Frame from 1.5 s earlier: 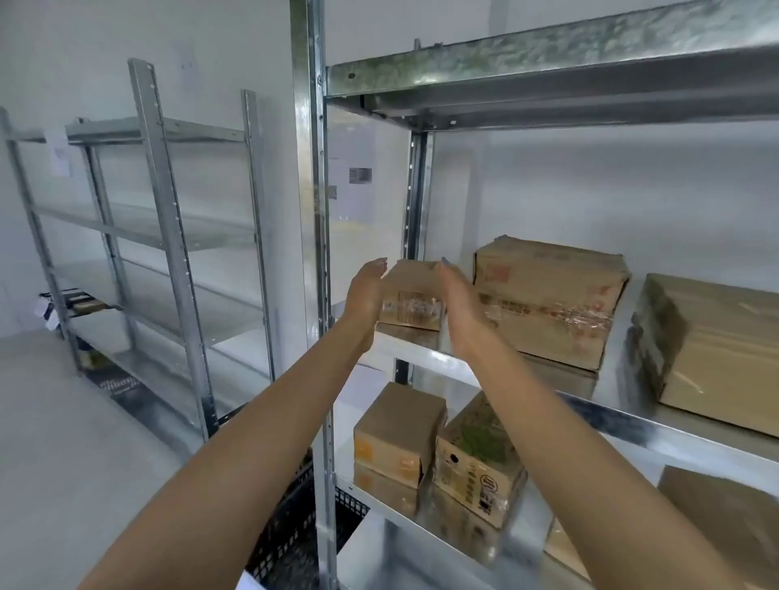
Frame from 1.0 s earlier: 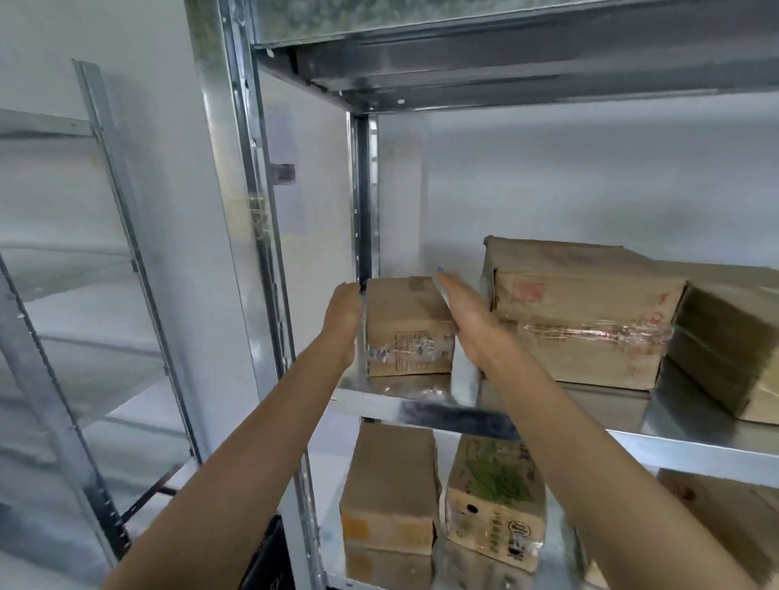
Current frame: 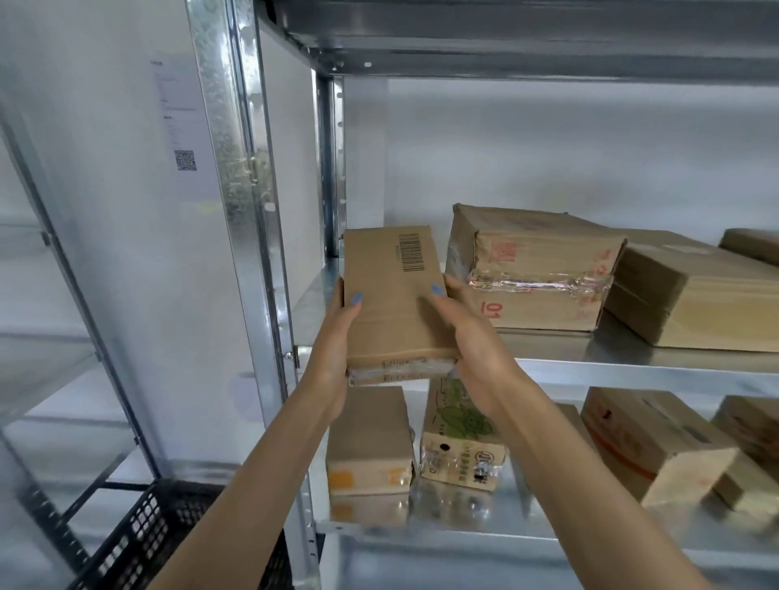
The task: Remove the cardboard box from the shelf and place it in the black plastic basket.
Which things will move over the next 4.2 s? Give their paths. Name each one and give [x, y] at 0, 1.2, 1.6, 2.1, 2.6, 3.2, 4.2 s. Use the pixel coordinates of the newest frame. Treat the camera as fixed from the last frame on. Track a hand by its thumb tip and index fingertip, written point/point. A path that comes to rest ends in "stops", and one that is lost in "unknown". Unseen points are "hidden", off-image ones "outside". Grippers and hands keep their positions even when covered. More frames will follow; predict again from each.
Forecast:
small narrow cardboard box with barcode: [396, 304] [413, 413] [436, 425] [436, 468] [444, 482] [455, 479] [218, 545]
left hand: [362, 293]/[364, 272] [340, 380]/[387, 380] [355, 395]/[411, 409] [375, 390]/[422, 432] [418, 424]/[392, 370] [405, 404]/[443, 397] [151, 484]/[196, 446]
right hand: [426, 288]/[430, 273] [492, 398]/[451, 381] [504, 394]/[452, 402] [543, 436]/[487, 395] [515, 420]/[458, 423] [503, 458]/[508, 388] [236, 510]/[279, 422]

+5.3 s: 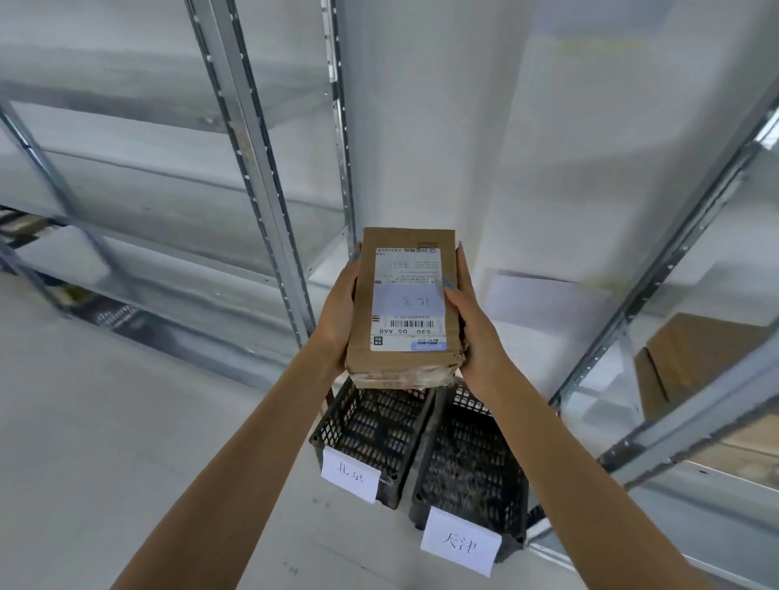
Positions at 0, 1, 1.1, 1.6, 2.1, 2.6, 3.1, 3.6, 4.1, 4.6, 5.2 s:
small narrow cardboard box with barcode: [407, 307] [354, 324] [356, 340] [367, 387] [374, 391] stops
left hand: [368, 254]/[407, 268] [345, 304]/[362, 314] [348, 320]/[364, 330] [360, 365]/[374, 373] [370, 370]/[374, 374] [373, 377]/[369, 377] [377, 360]/[382, 360] [368, 257]/[376, 252] [447, 186]/[471, 179] outside outside
right hand: [437, 285]/[444, 249] [372, 311]/[380, 306] [373, 325]/[383, 321] [382, 377]/[395, 373] [386, 385]/[395, 381] [381, 390]/[390, 385] [382, 368]/[384, 364] [397, 259]/[393, 251] [528, 227]/[542, 206] unknown

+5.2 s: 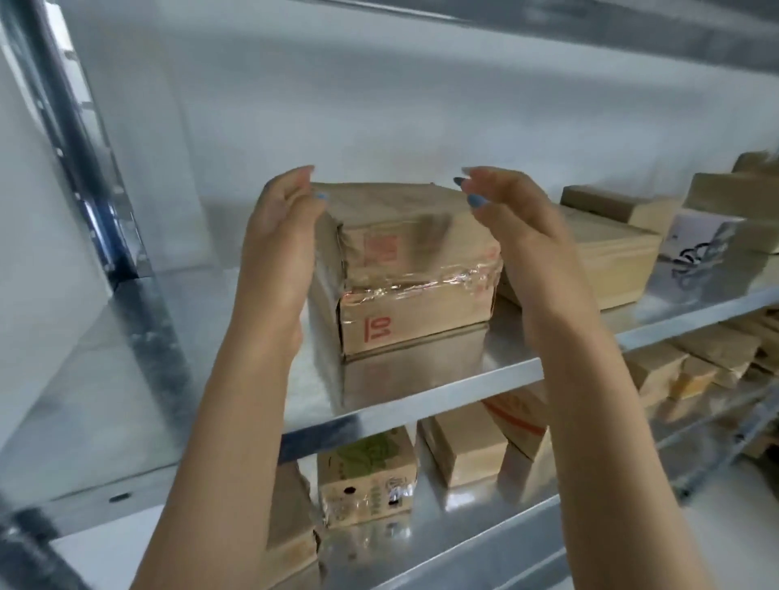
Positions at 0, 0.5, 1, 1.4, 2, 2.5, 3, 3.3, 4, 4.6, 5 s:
square cardboard box with red print: [408, 265] [399, 259] [446, 272] [594, 439] outside outside outside outside outside outside outside
left hand: [317, 193]/[319, 162] [345, 185]/[368, 190] [389, 209]/[416, 210] [525, 549]/outside outside outside outside outside outside outside outside
right hand: [475, 204]/[464, 174] [464, 179]/[450, 186] [528, 192]/[512, 192] outside outside outside outside outside/[749, 563] outside/[754, 546] outside/[731, 547] outside/[720, 557]

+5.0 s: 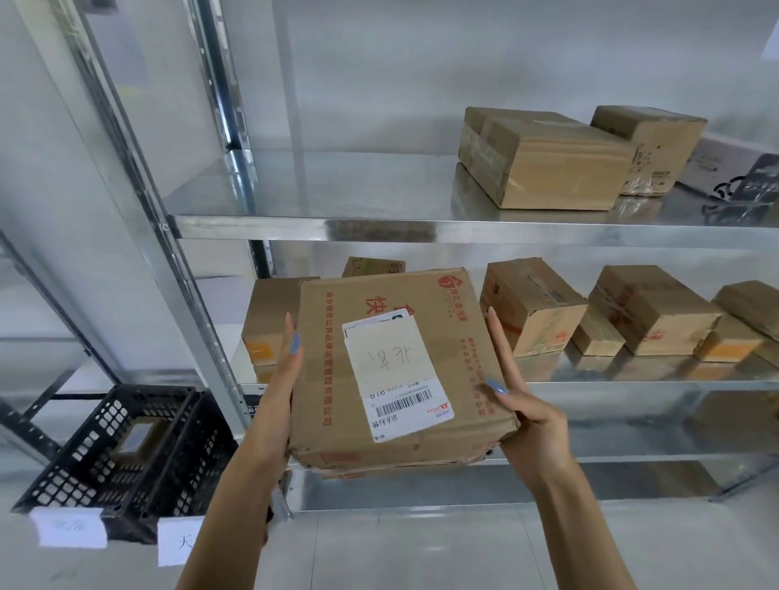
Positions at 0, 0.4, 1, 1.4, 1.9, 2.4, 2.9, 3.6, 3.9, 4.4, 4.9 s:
square cardboard box with red print: [396, 371] [266, 408] outside outside outside outside [87, 458] [107, 483] stops
left hand: [302, 332]/[332, 327] [181, 410]/[182, 378] outside outside outside outside [68, 433]/[69, 436] [93, 456]/[93, 462] [89, 457]/[95, 454] [12, 382]/[8, 377] outside
right hand: [478, 399]/[477, 318] [343, 382]/[337, 344] [14, 373]/[6, 348] outside outside [23, 335]/[37, 328] [122, 440]/[111, 439] [131, 461]/[140, 464] [118, 461]/[132, 456] [28, 388]/[30, 382] outside

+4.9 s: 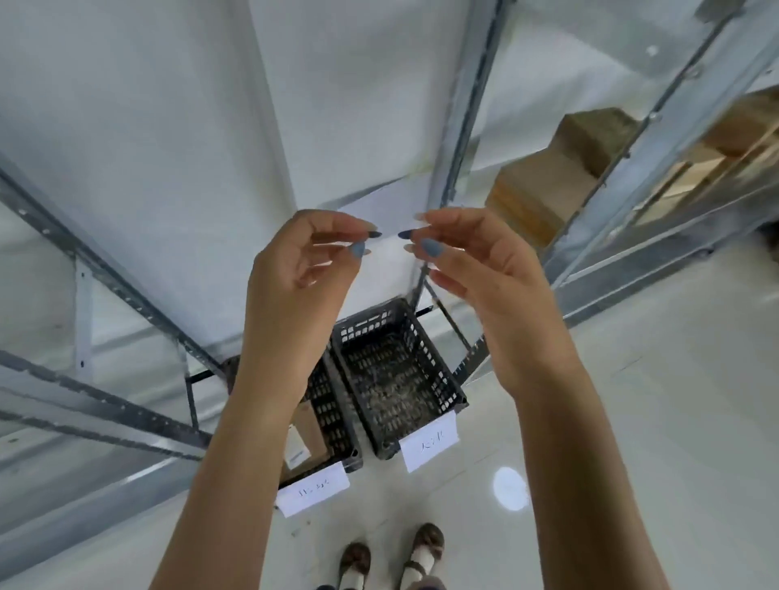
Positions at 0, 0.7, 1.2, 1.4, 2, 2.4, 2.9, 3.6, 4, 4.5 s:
left hand: [364, 245]/[372, 231] outside outside outside outside outside outside outside outside outside
right hand: [422, 247]/[420, 223] outside outside outside outside outside outside outside outside outside

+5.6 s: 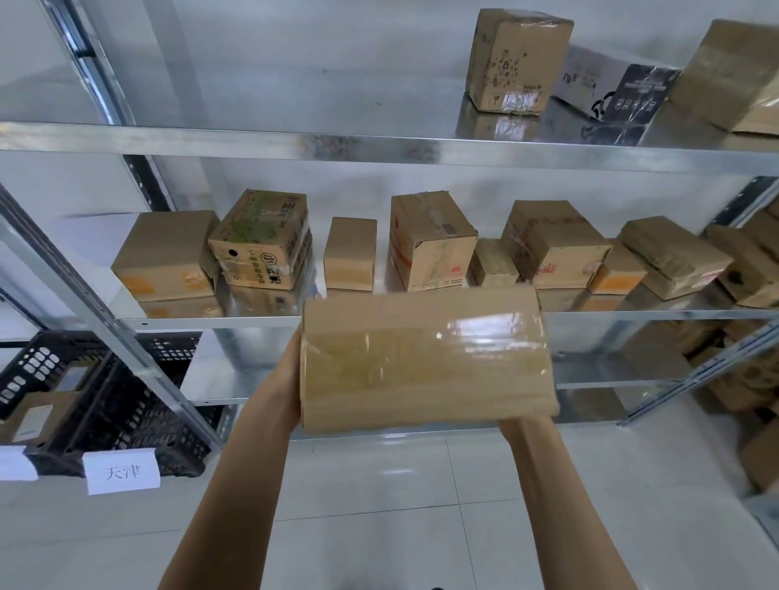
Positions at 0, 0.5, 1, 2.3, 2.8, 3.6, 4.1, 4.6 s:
large flat taped cardboard box: hidden hidden [410, 365] outside outside outside outside [13, 392]

